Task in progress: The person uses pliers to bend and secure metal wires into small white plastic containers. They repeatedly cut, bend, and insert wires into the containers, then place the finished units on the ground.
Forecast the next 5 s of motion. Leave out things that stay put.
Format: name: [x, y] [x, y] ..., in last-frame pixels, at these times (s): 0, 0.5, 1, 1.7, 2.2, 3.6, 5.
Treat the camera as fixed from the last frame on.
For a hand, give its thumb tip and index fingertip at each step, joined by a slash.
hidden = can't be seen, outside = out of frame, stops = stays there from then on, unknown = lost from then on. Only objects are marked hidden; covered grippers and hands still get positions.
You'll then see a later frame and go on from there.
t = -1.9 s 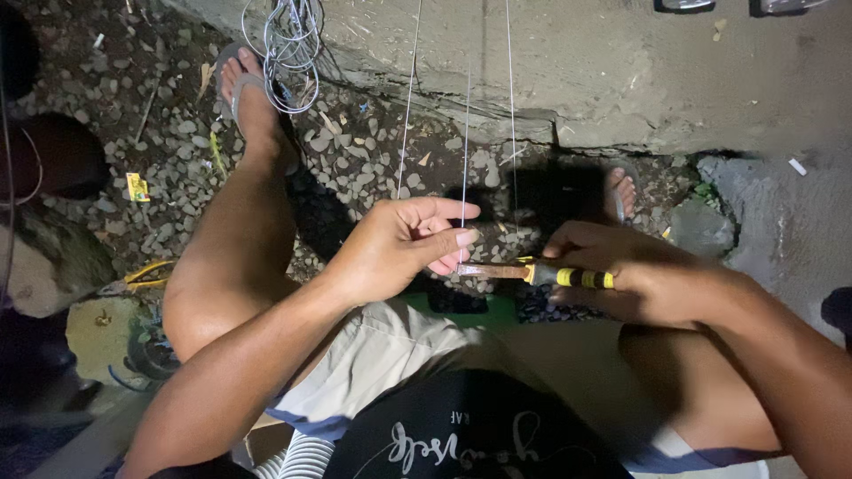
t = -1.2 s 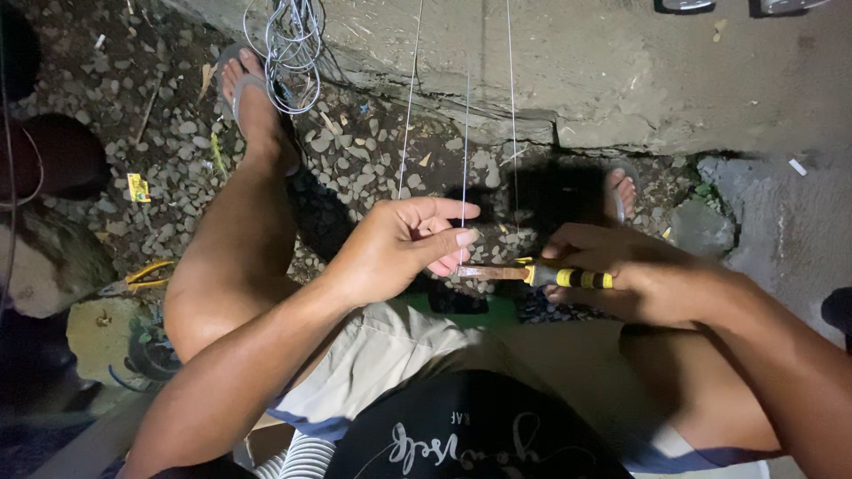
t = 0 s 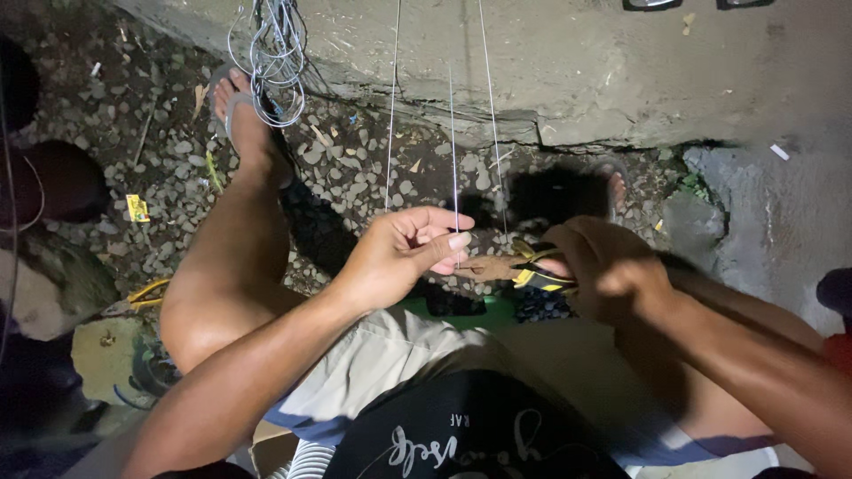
yellow and black pliers: [526, 270] [526, 258] [537, 264] [523, 277] [523, 276] [535, 239] [558, 41]
three-strand wire hanger: [453, 133] [445, 131] [452, 134] [454, 137] [453, 137] [441, 126] [423, 79]
right hand: [564, 264]/[555, 234] [560, 237]/[563, 222] [561, 272]/[545, 254] [546, 301]/[559, 298] [547, 299]/[565, 301] [549, 263]/[558, 251] [416, 158]/[393, 163]

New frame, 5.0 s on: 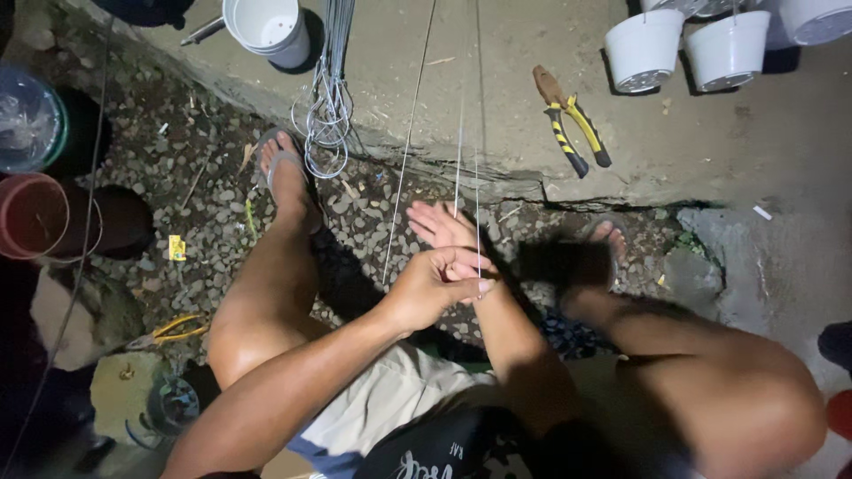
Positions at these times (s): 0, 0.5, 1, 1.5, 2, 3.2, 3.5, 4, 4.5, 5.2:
yellow and black pliers: [564, 117] [564, 117] [564, 117] [564, 117] [568, 105] [561, 322] [559, 320] [561, 311] [559, 315] [554, 325]
three-strand wire hanger: [461, 140] [475, 135] [483, 138] [488, 151] [490, 156] [505, 191] stops
left hand: [485, 287]/[489, 271] [459, 265]/[465, 249] [416, 237]/[414, 234] [483, 247]/[490, 234] [489, 252]/[495, 231] [499, 275]/[508, 244] [500, 272]/[509, 241] [499, 274]/[507, 241] [498, 273]/[506, 241] [499, 268]/[504, 271]
right hand: [443, 206]/[422, 209] [487, 182]/[471, 200] [471, 190]/[468, 201] [495, 163]/[504, 169] [558, 128]/[596, 100] [654, 340]/[606, 319] [664, 332]/[591, 312] [636, 332]/[573, 312] [644, 339]/[584, 323] [572, 311]/[565, 320]

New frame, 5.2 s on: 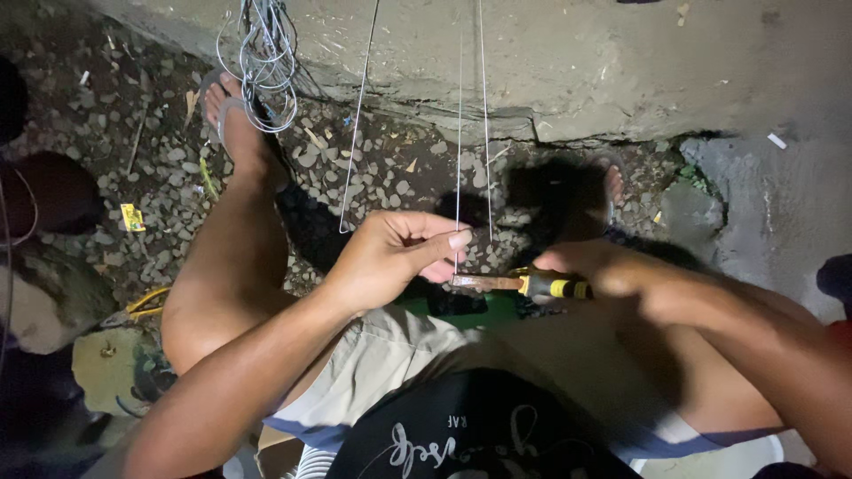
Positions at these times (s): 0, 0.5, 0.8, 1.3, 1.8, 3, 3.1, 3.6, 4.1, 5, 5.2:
yellow and black pliers: [532, 283] [526, 278] [526, 274] [527, 263] [536, 266] [524, 280] [522, 278] [519, 274] [550, 48] [522, 49] [522, 49]
three-strand wire hanger: [459, 136] [456, 134] [456, 134] [448, 132] [453, 133] [454, 136] [454, 135] [447, 133] [439, 122] [422, 110] [419, 109]
left hand: [457, 239]/[466, 239] [455, 239]/[458, 255] [454, 243]/[460, 253] [447, 239]/[456, 243] [455, 242]/[462, 247] [456, 251]/[457, 259] [456, 251]/[458, 258] [449, 240]/[452, 251] [443, 248]/[451, 242] [427, 237]/[442, 236] [424, 236]/[440, 234]
right hand: [553, 265]/[546, 274] [574, 296]/[541, 252] [557, 256]/[553, 233] [556, 252]/[564, 228] [567, 297]/[542, 276] [541, 309]/[539, 292] [529, 312]/[524, 273] [538, 294]/[543, 273] [533, 83]/[561, 59] [423, 153]/[400, 171] [411, 137]/[396, 165]

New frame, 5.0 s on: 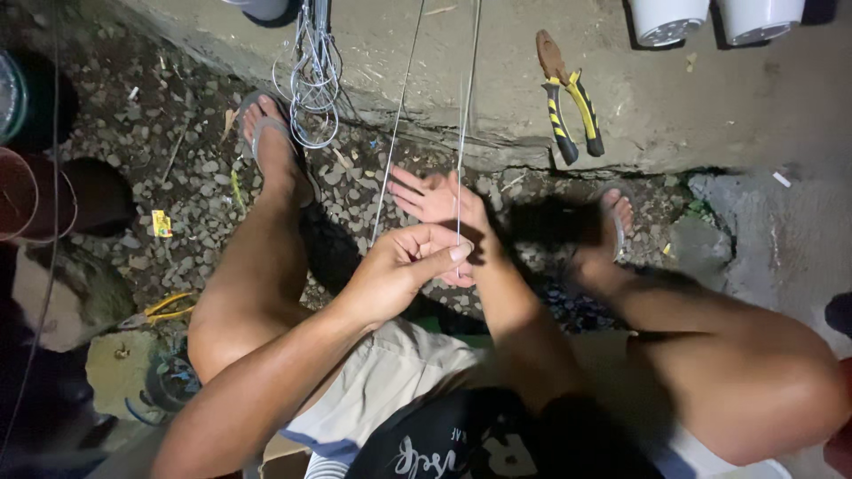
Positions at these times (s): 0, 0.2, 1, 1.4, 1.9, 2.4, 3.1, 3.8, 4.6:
yellow and black pliers: [566, 93] [566, 93] [566, 93] [566, 93] [566, 93] [578, 82] [554, 263] stops
three-strand wire hanger: [462, 133] [459, 133] [429, 116] [481, 112] [465, 122] [467, 120] [476, 145] [479, 153] [477, 152]
left hand: [458, 251]/[470, 251] [455, 249]/[469, 249] [420, 220]/[429, 215] [424, 203]/[429, 201] [468, 222]/[481, 213] [468, 220]/[479, 206] [475, 234]/[488, 228] [478, 238]/[489, 237] [476, 242]/[487, 237]
right hand: [451, 174]/[429, 189] [441, 158]/[425, 183] [521, 137]/[506, 149] [469, 142]/[459, 157] [523, 97]/[570, 85] [566, 101]/[605, 88] [592, 290]/[564, 274] [594, 288]/[565, 272] [576, 291]/[566, 268]

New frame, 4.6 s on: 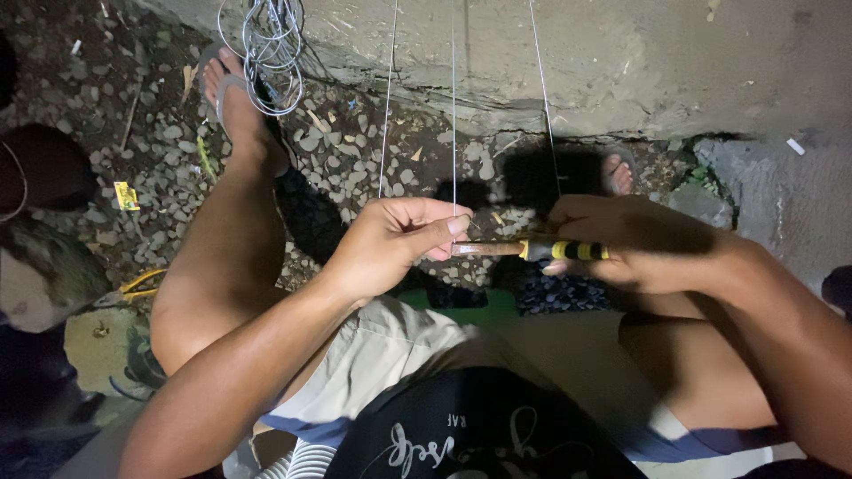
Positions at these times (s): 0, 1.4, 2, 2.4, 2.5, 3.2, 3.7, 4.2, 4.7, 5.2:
yellow and black pliers: [532, 249] [530, 253] [527, 242] [528, 236] [530, 229] [529, 261] [529, 258] [526, 261] [522, 255] [576, 122]
three-strand wire hanger: [454, 120] [453, 114] [450, 114] [449, 113] [445, 113] [452, 114] [452, 115] [452, 117] [451, 116] [450, 91]
left hand: [454, 224]/[467, 217] [456, 221]/[465, 224] [453, 223]/[463, 223] [454, 220]/[463, 213] [450, 218]/[460, 213] [452, 218]/[461, 211] [454, 224]/[464, 222] [453, 236]/[459, 235] [449, 234]/[458, 229] [448, 219]/[465, 215]
right hand: [566, 274]/[556, 248] [540, 277]/[541, 246] [568, 254]/[554, 211] [571, 208]/[570, 191] [558, 220]/[565, 189] [540, 288]/[551, 278] [541, 286]/[540, 275] [541, 280]/[570, 278] [531, 278]/[528, 257] [584, 148]/[582, 149]

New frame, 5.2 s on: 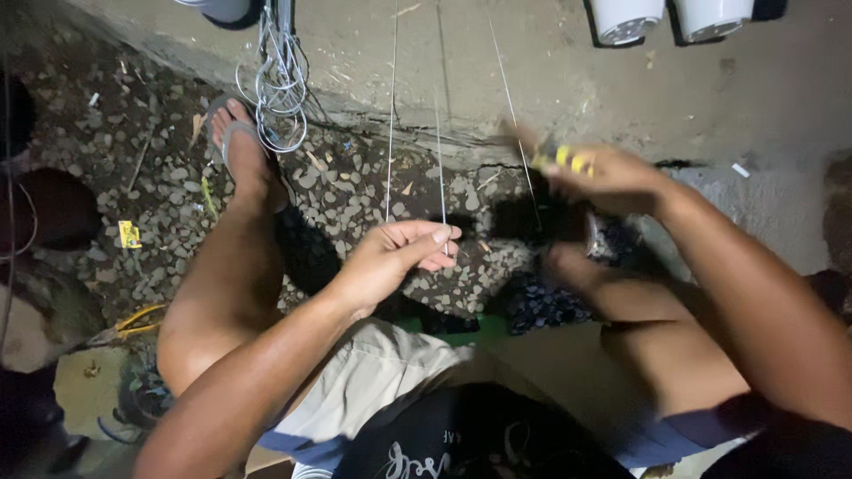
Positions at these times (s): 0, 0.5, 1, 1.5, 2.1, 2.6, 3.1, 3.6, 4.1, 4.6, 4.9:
yellow and black pliers: [549, 153] [564, 48] [563, 61] stops
three-strand wire hanger: [439, 128] [443, 112] [447, 91] outside outside outside [425, 80] [443, 89] [455, 108] [449, 135] [451, 140]
small white plastic pot: hidden outside outside outside outside outside [388, 218] [416, 265] [427, 279] [452, 262] [457, 264]
left hand: [441, 238]/[456, 235] [449, 262]/[461, 221] [447, 257]/[462, 225] outside outside outside [348, 187]/[362, 157] [379, 228]/[387, 211] [406, 233]/[416, 241] [446, 256]/[445, 247] [453, 258]/[454, 249]
right hand: [558, 176]/[557, 178] [534, 85]/[568, 64] [456, 217]/[451, 208] [458, 188]/[453, 185] [461, 187]/[460, 189] [464, 185]/[461, 184] [451, 188]/[450, 199] [449, 188]/[456, 203] [461, 207]/[457, 205] [479, 238]/[473, 219] [464, 248]/[477, 234]

